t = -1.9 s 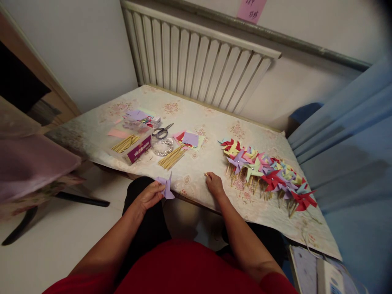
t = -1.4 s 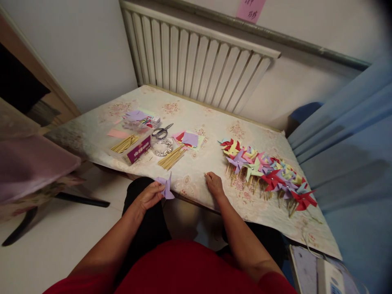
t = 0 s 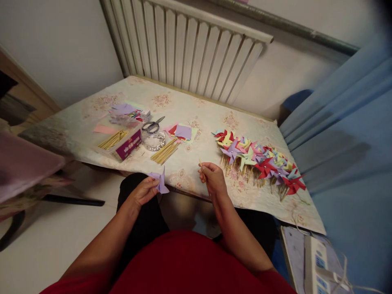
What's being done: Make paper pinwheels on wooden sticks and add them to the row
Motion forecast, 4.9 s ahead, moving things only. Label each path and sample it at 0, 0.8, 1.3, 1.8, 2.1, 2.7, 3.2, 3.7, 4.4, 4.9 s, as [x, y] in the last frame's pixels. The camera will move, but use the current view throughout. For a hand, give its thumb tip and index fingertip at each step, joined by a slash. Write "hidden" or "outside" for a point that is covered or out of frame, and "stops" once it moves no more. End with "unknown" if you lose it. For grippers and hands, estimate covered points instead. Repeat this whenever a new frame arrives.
purple paper pinwheel: [160, 181] [161, 181] [161, 181] [182, 173] stops
thin wooden stick: [204, 176] [206, 176] [206, 178] [200, 179] [196, 180] [194, 177] [191, 176] stops
left hand: [160, 182]/[162, 179] [160, 182]/[163, 178] [161, 181]/[163, 179] [182, 173]/[180, 174] [187, 172]/[182, 173] [189, 170]/[181, 170] stops
right hand: [201, 167]/[200, 166] [202, 168]/[201, 163] [202, 166]/[202, 166] [198, 169]/[195, 166] [195, 173]/[193, 171] [193, 174]/[193, 173] [190, 175]/[192, 175] stops

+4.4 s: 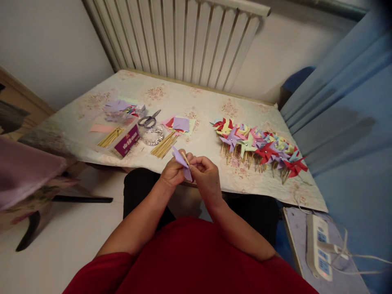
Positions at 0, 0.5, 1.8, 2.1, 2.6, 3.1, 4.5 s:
purple paper pinwheel: [182, 163] [182, 162] [185, 162] [187, 161] [192, 153] [189, 154] [194, 152]
thin wooden stick: [189, 166] [189, 165] hidden hidden [196, 169] [195, 169] [199, 168]
left hand: [189, 157]/[180, 161] [188, 159]/[180, 162] [190, 162]/[185, 163] [191, 161]/[188, 163] [192, 153]/[189, 154] [190, 151]/[186, 155] [191, 156]/[188, 160]
right hand: [188, 165]/[190, 165] [188, 166]/[190, 165] [189, 166]/[191, 168] [190, 165]/[193, 167] [195, 168]/[195, 167] [196, 175]/[197, 176] [200, 174]/[201, 175]

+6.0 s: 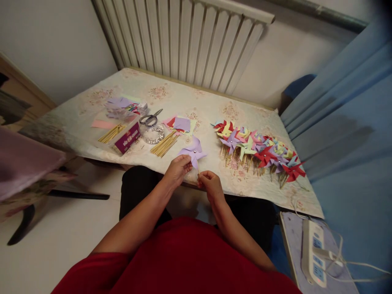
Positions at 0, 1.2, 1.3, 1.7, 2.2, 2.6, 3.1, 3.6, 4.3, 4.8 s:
purple paper pinwheel: [195, 153] [193, 153] [193, 153] [193, 154] [202, 153] [212, 149] stops
thin wooden stick: [198, 171] [197, 170] [197, 170] [197, 171] [206, 168] [214, 164] stops
left hand: [193, 157]/[189, 160] [193, 154]/[190, 156] [193, 155]/[191, 156] [192, 155]/[190, 157] [185, 164]/[185, 166] [187, 157]/[186, 157] stops
right hand: [198, 175]/[199, 176] [198, 175]/[199, 177] [197, 175]/[199, 177] [197, 175]/[198, 177] [206, 172]/[206, 174] [215, 167]/[215, 169] stops

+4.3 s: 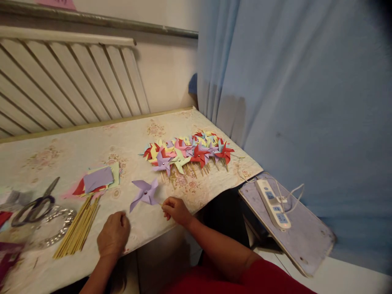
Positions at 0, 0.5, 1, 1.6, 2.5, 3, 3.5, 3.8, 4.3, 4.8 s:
purple paper pinwheel: [146, 193] [146, 194] [146, 194] [146, 194] [145, 194] [145, 194] [146, 194] [146, 193] [149, 192] [183, 169]
thin wooden stick: [159, 203] [159, 204] [158, 204] [159, 205] [159, 205] [159, 204] [159, 205] [159, 205] [160, 203] [190, 184]
right hand: [163, 208]/[164, 209] [163, 209]/[164, 209] [162, 209]/[164, 210] [163, 210]/[164, 211] [163, 208]/[164, 210] [162, 209]/[164, 210] [163, 209]/[164, 210] [163, 209]/[164, 210] [164, 208]/[165, 209] [192, 186]/[191, 189]

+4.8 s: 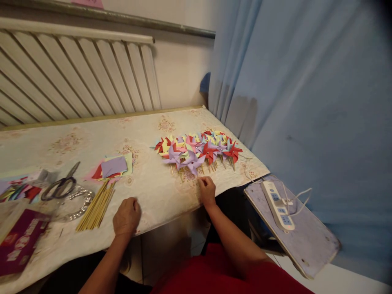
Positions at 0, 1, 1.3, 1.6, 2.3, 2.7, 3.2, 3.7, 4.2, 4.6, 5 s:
purple paper pinwheel: [192, 163] [201, 154] [201, 154] [201, 154] [202, 155] stops
thin wooden stick: [198, 177] [207, 167] [207, 167] [207, 168] [207, 169] [206, 169] [206, 169] [206, 169] [206, 169] hidden hidden
right hand: [200, 180]/[199, 183] [208, 172]/[206, 174] [207, 171]/[206, 173] [207, 171]/[205, 173] [207, 174]/[205, 173] [208, 175]/[205, 173] [207, 174]/[205, 173] [207, 174]/[206, 173] [207, 176]/[209, 173] [210, 183]/[211, 179] [197, 192]/[197, 189]

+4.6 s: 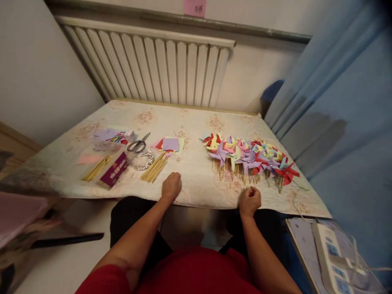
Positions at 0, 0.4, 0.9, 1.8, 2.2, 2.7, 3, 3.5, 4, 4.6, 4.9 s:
purple paper square: [170, 144] [170, 144] [170, 144] [170, 144] [170, 144] [170, 144] [170, 144] [170, 144] [170, 144] [171, 143] [175, 137]
left hand: [179, 178]/[179, 179] [179, 179]/[180, 179] [178, 176]/[180, 178] [179, 170]/[181, 172] [178, 169]/[180, 171] stops
right hand: [248, 190]/[250, 187] [233, 192]/[232, 190] [215, 186]/[214, 184] [214, 186]/[214, 184] [211, 184]/[212, 182] [180, 152]/[179, 152] [170, 149]/[168, 145] [167, 151]/[166, 147] [169, 150]/[167, 146] [171, 142]/[171, 146] [176, 137]/[176, 141]

